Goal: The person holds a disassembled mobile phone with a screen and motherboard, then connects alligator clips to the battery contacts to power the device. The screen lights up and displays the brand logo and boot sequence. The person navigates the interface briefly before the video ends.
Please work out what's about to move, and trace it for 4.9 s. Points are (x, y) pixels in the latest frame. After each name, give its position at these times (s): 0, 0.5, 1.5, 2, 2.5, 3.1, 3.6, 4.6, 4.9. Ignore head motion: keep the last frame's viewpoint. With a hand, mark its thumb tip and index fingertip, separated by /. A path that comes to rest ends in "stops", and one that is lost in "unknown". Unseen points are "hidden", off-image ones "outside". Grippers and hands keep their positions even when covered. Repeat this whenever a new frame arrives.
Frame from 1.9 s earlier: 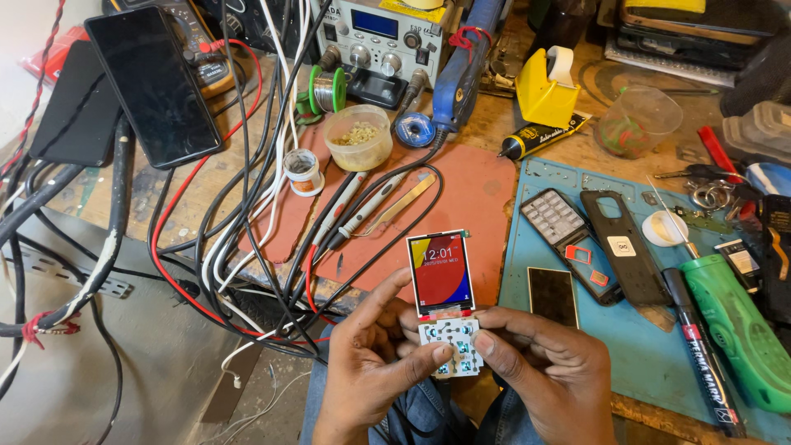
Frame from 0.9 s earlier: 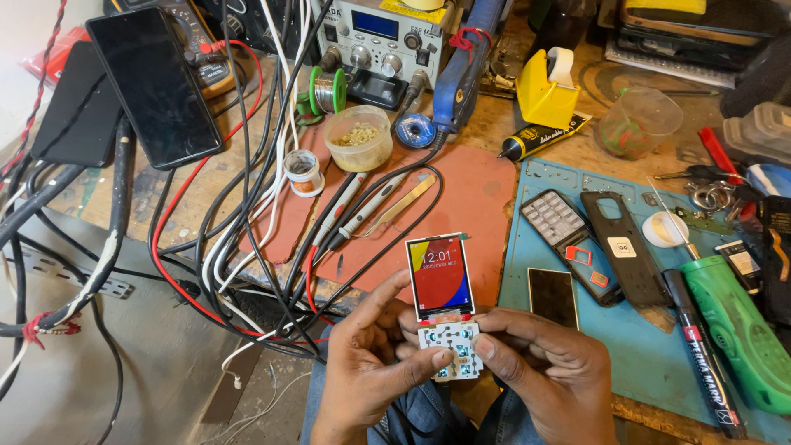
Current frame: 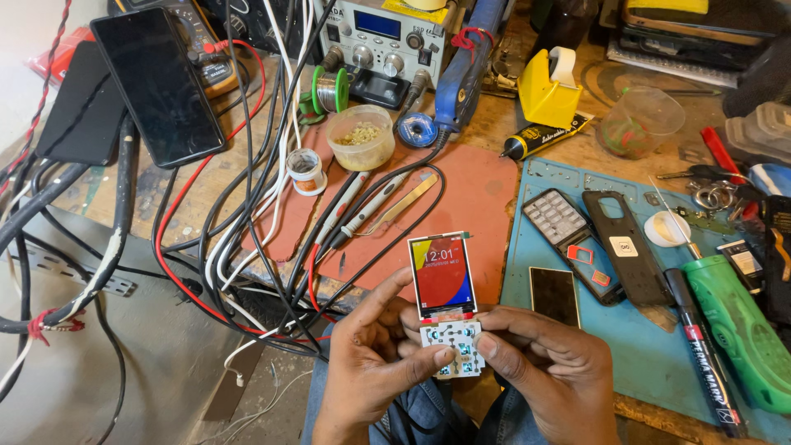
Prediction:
phone motherboard with attached screen: (446, 305) (446, 306) (451, 313) (452, 306) (452, 305) (456, 305) (465, 312) (466, 317) (452, 322)
red phone battery: (445, 319) (446, 319) (446, 322) (446, 319) (443, 317) (438, 314) (439, 306) (433, 291) (433, 291)
left hand: (444, 357)/(415, 270) (445, 356)/(414, 271) (445, 358)/(417, 273) (442, 358)/(432, 300) (449, 356)/(447, 315) (453, 361)/(431, 280) (433, 342)/(418, 265) (424, 325)/(420, 300) (466, 380)/(447, 303)
right hand: (491, 345)/(487, 318) (490, 347)/(484, 319) (483, 358)/(480, 323) (485, 347)/(480, 317) (487, 349)/(479, 320) (488, 337)/(479, 325) (500, 330)/(491, 323) (501, 347)/(489, 329) (490, 360)/(482, 342)

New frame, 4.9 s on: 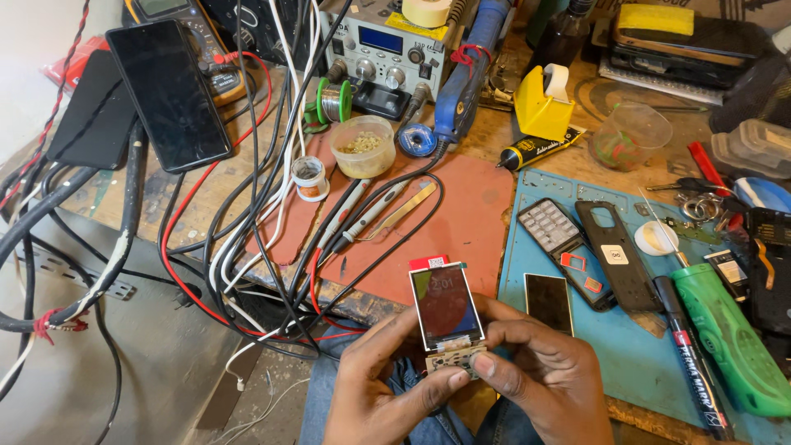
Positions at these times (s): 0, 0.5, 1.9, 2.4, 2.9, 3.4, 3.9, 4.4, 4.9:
phone motherboard with attached screen: (450, 324) (469, 337) (475, 334) (475, 334) (477, 335) (456, 324) stops
left hand: (462, 379)/(445, 305) (464, 392)/(460, 342) (462, 381)/(458, 360) (458, 382)/(458, 360) (463, 380)/(463, 361) (454, 364)/(453, 347) stops
right hand: (486, 361)/(478, 344) (509, 340)/(514, 308) (493, 335)/(489, 320) (490, 335)/(489, 323) (497, 336)/(494, 321) (488, 357)/(481, 302) (478, 358)/(473, 312) stops

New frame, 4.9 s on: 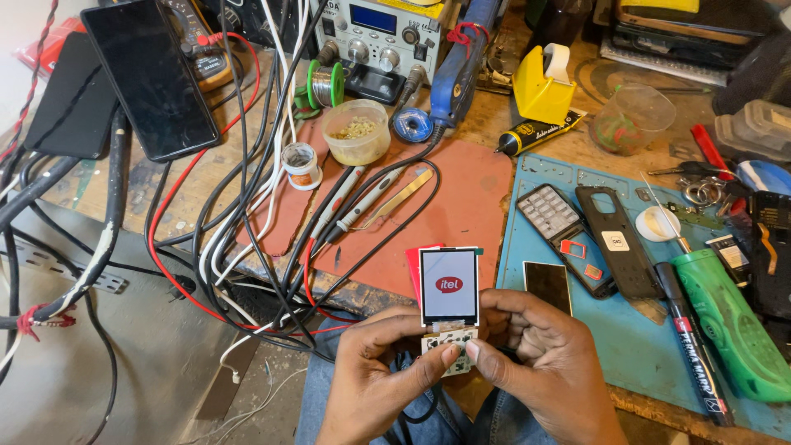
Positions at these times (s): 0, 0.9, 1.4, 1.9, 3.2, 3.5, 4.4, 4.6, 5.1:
right hand: (474, 351)/(475, 300) (474, 351)/(471, 299) (484, 345)/(472, 306) (495, 334)/(480, 302) (475, 355)/(478, 296) (478, 353)/(476, 298) stops

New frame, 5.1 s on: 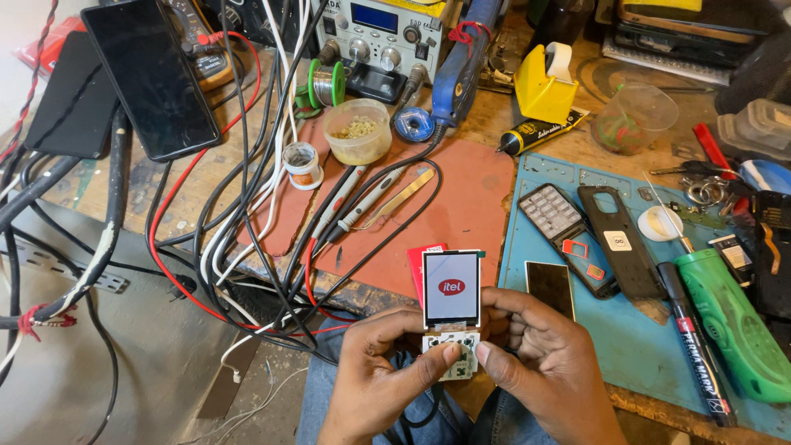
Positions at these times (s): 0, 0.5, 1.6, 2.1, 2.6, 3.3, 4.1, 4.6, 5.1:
phone motherboard with attached screen: (451, 315) (450, 314) (463, 326) (466, 323) (464, 325) (457, 320) (458, 316) (459, 314) (454, 311)
left hand: (452, 355)/(449, 336) (451, 352)/(451, 332) (454, 375)/(457, 346) (455, 374)/(455, 345) (456, 372)/(456, 341) (454, 366)/(457, 346) (459, 360)/(451, 333) (459, 355)/(452, 323) (449, 348)/(448, 317)
right hand: (480, 350)/(476, 296) (479, 350)/(476, 297) (495, 317)/(486, 307) (497, 316)/(491, 303) (498, 319)/(487, 305) (497, 317)/(482, 297) (481, 326)/(479, 288) (482, 324)/(480, 286) (492, 317)/(485, 282)

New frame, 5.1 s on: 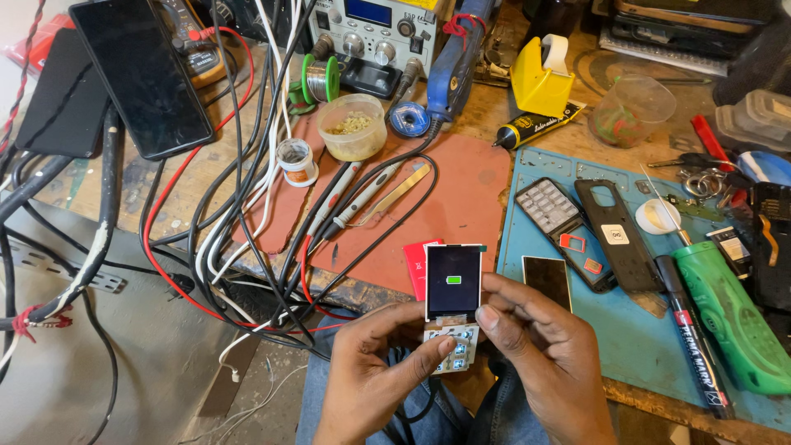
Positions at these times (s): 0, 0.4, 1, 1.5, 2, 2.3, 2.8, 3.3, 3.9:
right hand: (490, 315)/(483, 280) (467, 344)/(471, 282) stops

